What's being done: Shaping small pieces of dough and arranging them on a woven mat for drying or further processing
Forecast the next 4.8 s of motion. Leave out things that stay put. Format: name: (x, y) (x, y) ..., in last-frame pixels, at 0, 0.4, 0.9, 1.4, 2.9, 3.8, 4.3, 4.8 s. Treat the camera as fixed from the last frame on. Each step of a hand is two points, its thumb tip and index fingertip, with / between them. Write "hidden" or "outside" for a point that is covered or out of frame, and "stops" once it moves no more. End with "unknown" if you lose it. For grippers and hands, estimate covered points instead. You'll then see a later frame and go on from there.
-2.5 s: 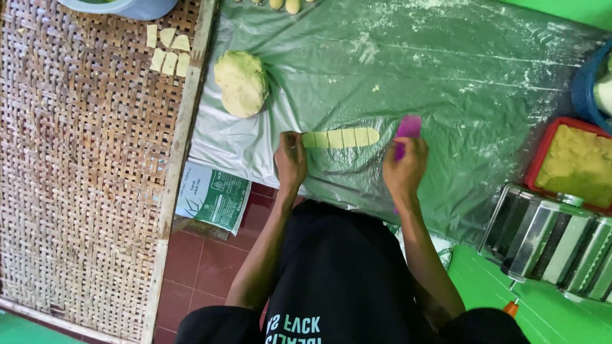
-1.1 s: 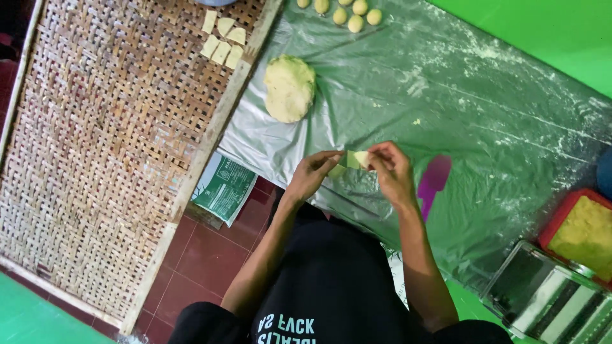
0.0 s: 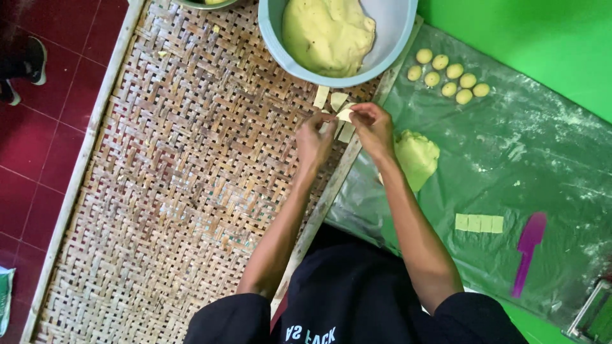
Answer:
rounded flat dough piece: (345, 115) (353, 105) (364, 94) (359, 91) stops
flat dough square: hidden hidden (333, 150) (328, 161) (327, 163) (311, 120) (305, 115) (305, 114)
left hand: (335, 122)/(334, 121) (349, 106)/(341, 112) (328, 133)/(326, 129) (323, 149)/(323, 144) (322, 154)/(319, 145) (303, 128)/(297, 112) (303, 126)/(292, 113) (307, 136)/(304, 119)
right hand: (351, 118)/(351, 109) (362, 102)/(362, 98) (366, 100)/(366, 90) (362, 95)/(362, 87) (381, 93)/(378, 90) (318, 119)/(317, 111) (311, 112)/(312, 109) (315, 112)/(310, 108)

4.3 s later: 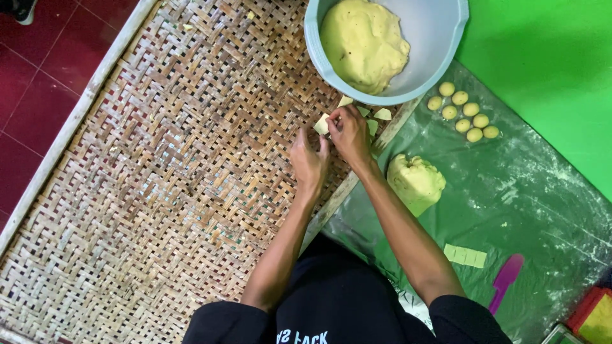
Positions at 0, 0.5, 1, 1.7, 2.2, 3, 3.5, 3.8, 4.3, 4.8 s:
flat dough square: (322, 124) (322, 123) (326, 122) (323, 111) stops
flat dough square: (480, 259) (480, 259) (480, 259) (480, 259) (480, 259) (484, 244) (499, 255) (492, 257) (460, 240) (353, 149)
flat dough square: (449, 252) (449, 252) (449, 252) (449, 252) (449, 252) (449, 252) (461, 237) (473, 243) (432, 236) (339, 174)
left hand: (323, 136)/(313, 121) (322, 145)/(323, 128) (326, 150)/(322, 129) (413, 227)/(417, 222) (437, 229)/(440, 217) (431, 224)/(432, 220) (441, 230)/(443, 228) (452, 232)/(455, 226) (423, 223)/(418, 220) (338, 161)/(336, 159)
right hand: (329, 122)/(332, 120) (332, 122)/(329, 117) (339, 129)/(332, 118) (444, 234)/(452, 224) (465, 235)/(470, 229) (461, 230)/(464, 228) (476, 245)/(479, 243) (473, 245)/(477, 237) (444, 226)/(443, 219) (352, 145)/(353, 136)

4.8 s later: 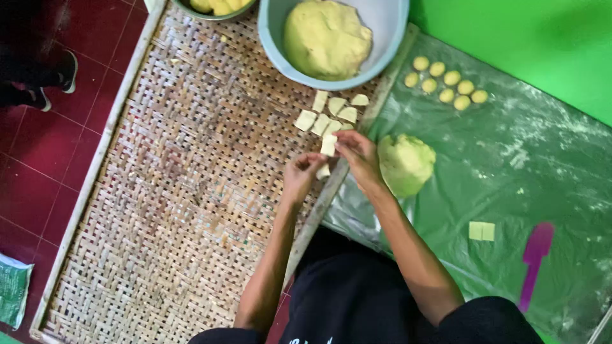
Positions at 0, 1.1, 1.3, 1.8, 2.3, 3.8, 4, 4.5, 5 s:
flat dough square: (329, 145) (313, 97) (311, 95) (311, 97) (303, 100) stops
flat dough square: (323, 171) hidden hidden hidden (294, 168) (289, 122) (288, 120) (290, 118) (294, 117)
left hand: (326, 161)/(325, 159) (312, 110)/(312, 111) (313, 109)/(312, 109) (299, 116)/(300, 116) (298, 163)/(296, 152) (286, 135)/(285, 126) (291, 141)/(290, 132) (288, 129)/(282, 120) (293, 132)/(289, 123)
right hand: (335, 143)/(335, 134) (322, 99)/(328, 102) (324, 96)/(327, 98) (325, 98)/(327, 101) (323, 104)/(325, 102) (298, 121)/(295, 110) (299, 119)/(297, 111) (300, 116)/(296, 110) (308, 126)/(303, 116)

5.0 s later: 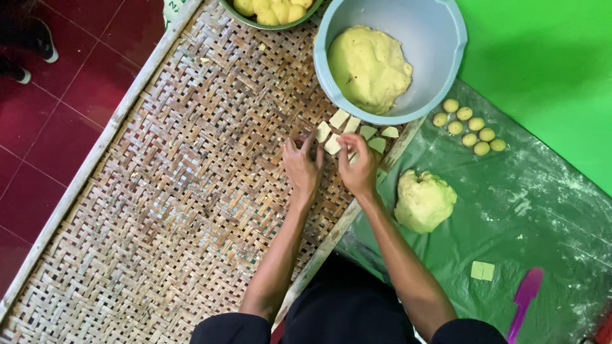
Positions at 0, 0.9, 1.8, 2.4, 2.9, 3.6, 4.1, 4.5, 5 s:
flat dough square: (323, 132) (335, 144) stops
flat dough square: (488, 271) (488, 271) (488, 271) (500, 276) (517, 288) (506, 280) (435, 247) (356, 186) (332, 130)
flat dough square: (477, 269) (477, 269) (477, 269) (486, 268) (481, 265) (501, 274) (426, 266) (352, 215) hidden
left hand: (319, 146)/(316, 136) (427, 260)/(434, 254) (464, 258)/(467, 254) (466, 258)/(472, 251) (462, 252)/(462, 250) (479, 260)/(480, 253) (414, 249)/(409, 237) (350, 194)/(344, 190) (330, 134)/(328, 135)
right hand: (344, 145)/(341, 136) (470, 265)/(476, 261) (476, 257)/(483, 254) (497, 276)/(501, 274) (514, 286)/(516, 284) (502, 281)/(504, 273) (435, 247)/(434, 236) (361, 190)/(360, 171) (338, 130)/(340, 123)

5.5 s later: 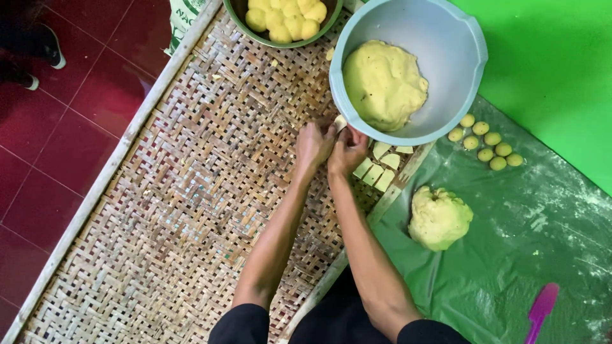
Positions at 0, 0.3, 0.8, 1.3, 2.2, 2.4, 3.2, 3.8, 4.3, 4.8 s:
right hand: (345, 131)/(349, 124) (345, 139)/(347, 128) (348, 148)/(351, 139) (356, 132)/(350, 135) (350, 125)/(344, 131) (350, 125)/(344, 132) (358, 146)/(357, 141) (364, 204)/(361, 198) (366, 203)/(362, 197) (364, 199)/(359, 194)

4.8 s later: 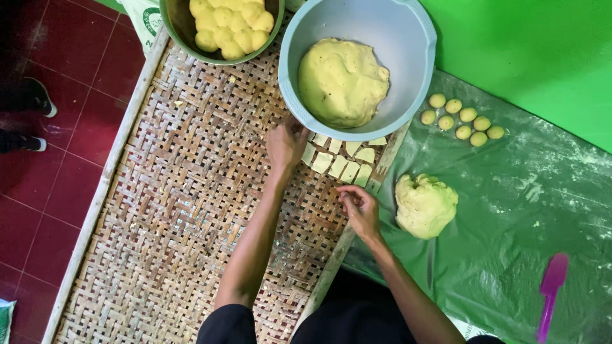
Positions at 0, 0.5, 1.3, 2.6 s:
left hand: (311, 126)/(303, 127) (309, 125)/(302, 127) (295, 144)/(289, 130) (287, 160)/(295, 144)
right hand: (344, 196)/(338, 192) (344, 196)/(338, 190) (311, 144)/(312, 142) (308, 122)/(308, 131)

